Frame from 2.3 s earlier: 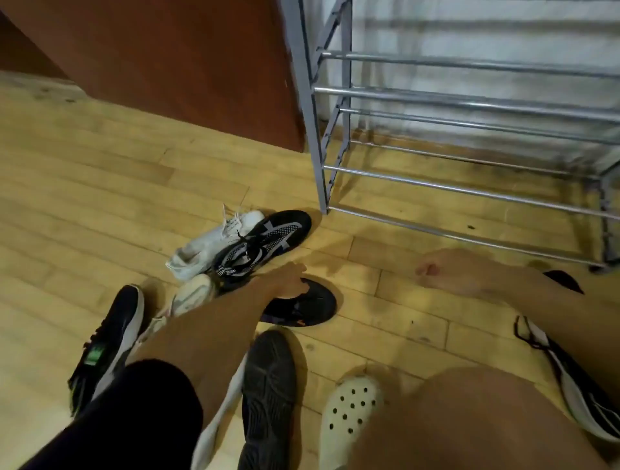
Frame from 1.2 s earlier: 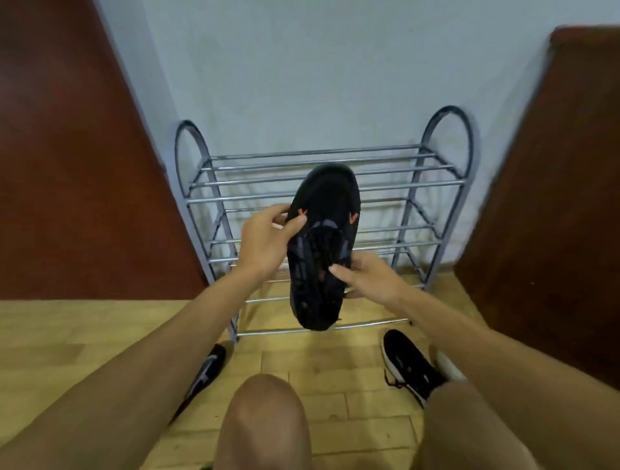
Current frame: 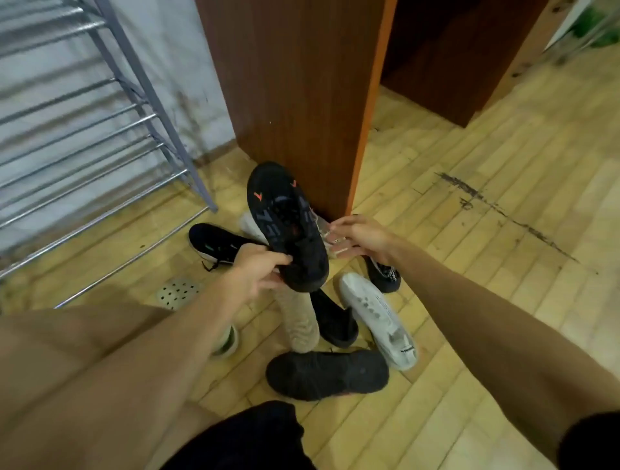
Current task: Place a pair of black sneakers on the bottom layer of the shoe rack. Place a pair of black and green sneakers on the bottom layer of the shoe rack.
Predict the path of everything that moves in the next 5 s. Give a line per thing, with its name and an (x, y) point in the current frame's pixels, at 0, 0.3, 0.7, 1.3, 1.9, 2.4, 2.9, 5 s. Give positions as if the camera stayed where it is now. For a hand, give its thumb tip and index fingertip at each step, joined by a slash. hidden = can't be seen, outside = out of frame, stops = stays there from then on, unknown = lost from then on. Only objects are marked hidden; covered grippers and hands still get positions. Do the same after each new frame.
black sneaker with orange marks: (287, 228) (280, 268) (243, 275) (255, 283) (236, 245) (175, 241) (154, 229) (145, 210)
black sneaker with orange marks: (334, 318) (334, 318) (334, 318) (331, 293) (289, 239) (223, 220) (196, 213) (167, 193)
left hand: (293, 263)/(290, 256) (273, 301)/(272, 293) (241, 304)/(237, 298) (248, 310)/(244, 302) (233, 273)/(228, 270) (167, 253)/(162, 252) (149, 246)/(150, 241) (184, 269)/(191, 270)
right hand: (331, 230)/(327, 233) (356, 303)/(355, 304) (328, 319)/(336, 298) (351, 302)/(357, 289) (295, 271)/(292, 261) (240, 229)/(244, 232) (210, 219)/(215, 213) (245, 263)/(265, 262)

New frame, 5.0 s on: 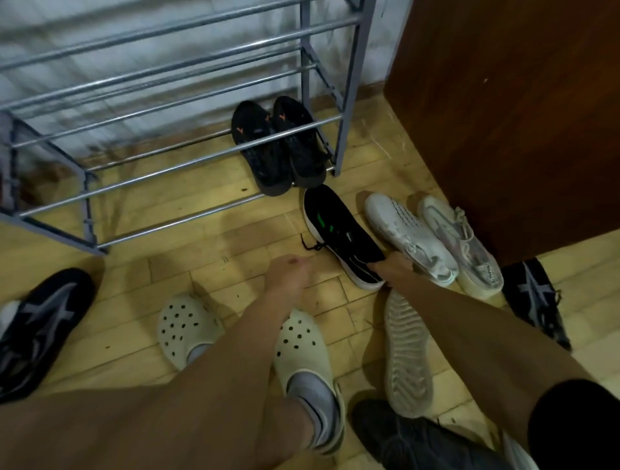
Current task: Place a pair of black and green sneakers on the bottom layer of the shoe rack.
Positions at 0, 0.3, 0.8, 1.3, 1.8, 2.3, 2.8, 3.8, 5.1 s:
black and green sneaker: (342, 235) (351, 245) (531, 363) hidden hidden outside outside outside outside
left hand: (311, 262)/(318, 265) (295, 242)/(297, 244) (352, 223)/(339, 244) unknown
right hand: (364, 264)/(384, 268) (368, 275)/(372, 271) (436, 250)/(438, 256) unknown

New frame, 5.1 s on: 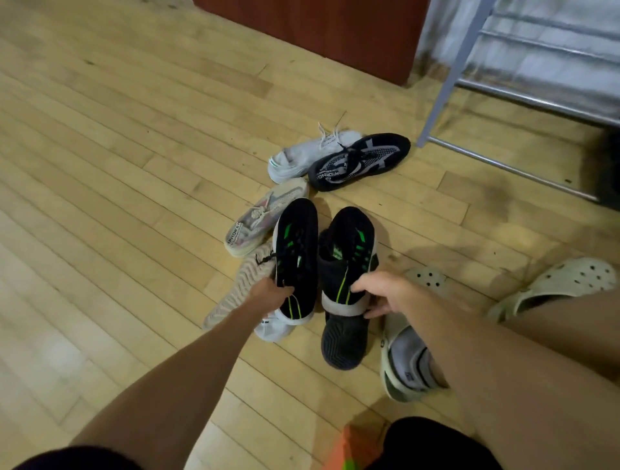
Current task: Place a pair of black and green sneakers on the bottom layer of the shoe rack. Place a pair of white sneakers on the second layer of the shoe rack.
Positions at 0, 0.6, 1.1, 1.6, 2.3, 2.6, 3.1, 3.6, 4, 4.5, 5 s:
black and green sneaker: (295, 260) (321, 240) (434, 180) (477, 130) (468, 123) (477, 113) stops
black and green sneaker: (348, 260) (380, 230) (522, 187) (534, 147) (513, 134) (526, 118) (519, 126) stops
white sneaker: (274, 328) (274, 328) (274, 328) (274, 328) (274, 328) (274, 328) (274, 328) (274, 328) (299, 282) (300, 283) (305, 286)
left hand: (293, 288)/(282, 293) (322, 277)/(315, 277) (430, 201)/(423, 203) (471, 142)/(473, 140) (465, 122)/(457, 114) (471, 132)/(455, 129) (367, 210)/(370, 210) (294, 291)/(273, 265) (306, 291)/(281, 274) (284, 306)/(265, 288) (291, 314)/(288, 321)
right hand: (350, 291)/(358, 289) (395, 261)/(402, 245) (533, 227)/(532, 218) (544, 182)/(539, 172) (526, 152)/(527, 144) (510, 160)/(508, 131) (426, 202)/(407, 201) (403, 260)/(390, 250) (404, 262)/(387, 247) (402, 269)/(388, 254) (395, 280)/(391, 272)

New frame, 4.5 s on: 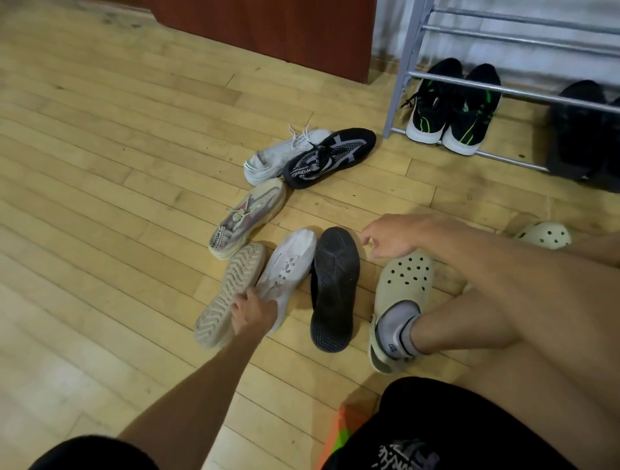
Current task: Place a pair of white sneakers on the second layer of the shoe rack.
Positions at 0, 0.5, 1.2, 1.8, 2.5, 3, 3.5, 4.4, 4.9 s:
white sneaker: (284, 276) (287, 280) (370, 42) hidden outside outside outside outside outside
left hand: (270, 300)/(252, 286) (278, 305)/(275, 313) (334, 142)/(336, 129) outside outside outside outside outside outside
right hand: (372, 250)/(360, 239) (367, 261)/(364, 255) (362, 83)/(358, 89) unknown

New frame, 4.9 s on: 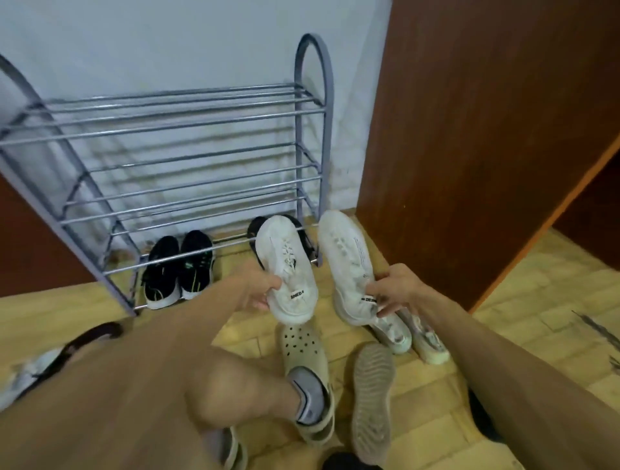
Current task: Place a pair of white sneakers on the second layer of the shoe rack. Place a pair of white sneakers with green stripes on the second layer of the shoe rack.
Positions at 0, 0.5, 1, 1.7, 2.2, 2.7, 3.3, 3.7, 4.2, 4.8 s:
white sneaker: (287, 269) (261, 224) (260, 218) stops
white sneaker: (348, 266) (294, 211) (289, 207) stops
white sneaker with green stripes: (389, 330) (389, 330) (389, 330) (389, 330) (389, 330) (372, 311) (365, 299) (327, 235) (133, 121) outside
left hand: (281, 288)/(279, 284) (253, 234)/(252, 234) (251, 221)/(254, 225) (354, 269)/(348, 276) (356, 344)/(345, 348) (345, 315)/(341, 321) (365, 320)/(362, 318) (363, 268)/(342, 273) (187, 165)/(154, 166) outside
right hand: (364, 292)/(366, 291) (303, 221)/(308, 228) (296, 209)/(299, 219) (400, 281)/(385, 277) (406, 351)/(410, 353) (399, 331)/(428, 340) (393, 310)/(402, 313) (369, 263)/(375, 262) (190, 185)/(228, 153) outside

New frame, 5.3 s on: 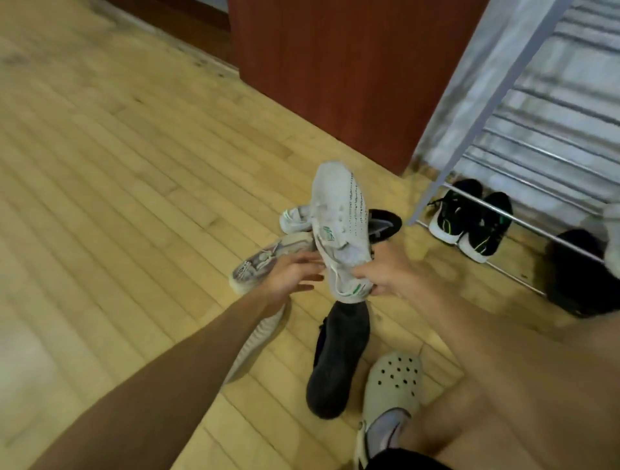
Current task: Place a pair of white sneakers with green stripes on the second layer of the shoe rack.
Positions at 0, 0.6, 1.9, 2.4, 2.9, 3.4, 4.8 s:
white sneaker with green stripes: (341, 231) (352, 240) (380, 296) (378, 285) (404, 265) (518, 240) (562, 182)
white sneaker with green stripes: (295, 219) (295, 219) (312, 279) (312, 282) (330, 260) (438, 233) (523, 167)
left hand: (324, 269)/(326, 260) (292, 243)/(288, 237) (322, 299)/(318, 298) (310, 313)/(314, 314) (328, 288)/(322, 283) (426, 253)/(420, 243) (490, 178)/(477, 184)
right hand: (341, 272)/(353, 264) (344, 273)/(350, 271) (371, 331)/(379, 329) (367, 318)/(377, 317) (384, 292)/(396, 290) (499, 268)/(505, 263) (523, 223)/(527, 220)

